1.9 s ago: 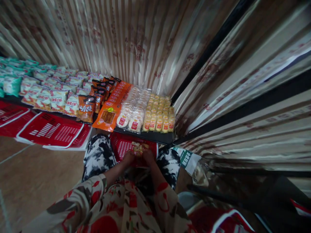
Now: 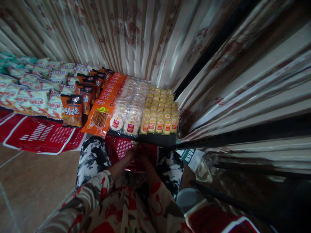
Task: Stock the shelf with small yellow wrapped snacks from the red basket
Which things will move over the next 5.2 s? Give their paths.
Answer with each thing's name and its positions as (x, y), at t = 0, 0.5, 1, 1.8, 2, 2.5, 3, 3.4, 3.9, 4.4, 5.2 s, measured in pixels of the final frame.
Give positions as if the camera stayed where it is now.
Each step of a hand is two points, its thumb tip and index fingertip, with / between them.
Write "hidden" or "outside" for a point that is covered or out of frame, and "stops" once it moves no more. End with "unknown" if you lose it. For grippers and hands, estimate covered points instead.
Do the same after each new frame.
small yellow wrapped snack: hidden (137, 147) (140, 151) (144, 152) (144, 153) (148, 154) (154, 147) (155, 144) (159, 142) (164, 137) (162, 134)

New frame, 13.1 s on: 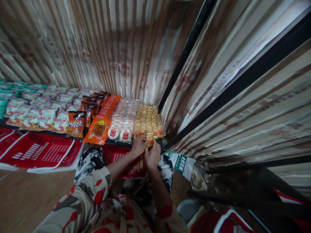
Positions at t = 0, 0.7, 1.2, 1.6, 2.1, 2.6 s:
small yellow wrapped snack: (144, 138) (158, 133) (163, 135) (163, 135) (162, 134) (161, 133)
left hand: (147, 142)/(147, 140) (159, 135)/(159, 131) (163, 135)/(165, 133) (165, 135)/(163, 132) (162, 133)/(162, 132) (158, 144)/(159, 142)

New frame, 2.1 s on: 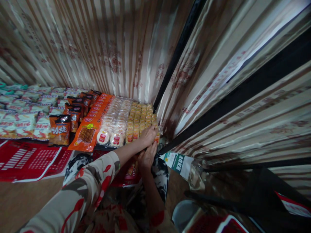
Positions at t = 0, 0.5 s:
left hand: (157, 136)/(156, 135) (151, 149)/(153, 146)

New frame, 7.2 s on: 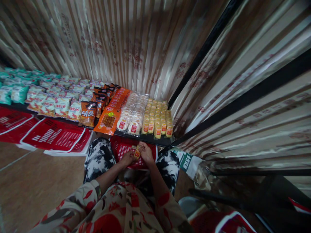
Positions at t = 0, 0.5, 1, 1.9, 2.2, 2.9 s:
small yellow wrapped snack: (138, 153) (139, 151) (146, 143) (165, 132) stops
left hand: (138, 154)/(138, 156) (140, 156)/(139, 154) (145, 149)/(146, 147) (156, 142)/(160, 137) (155, 144)/(161, 137) (156, 144)/(159, 139)

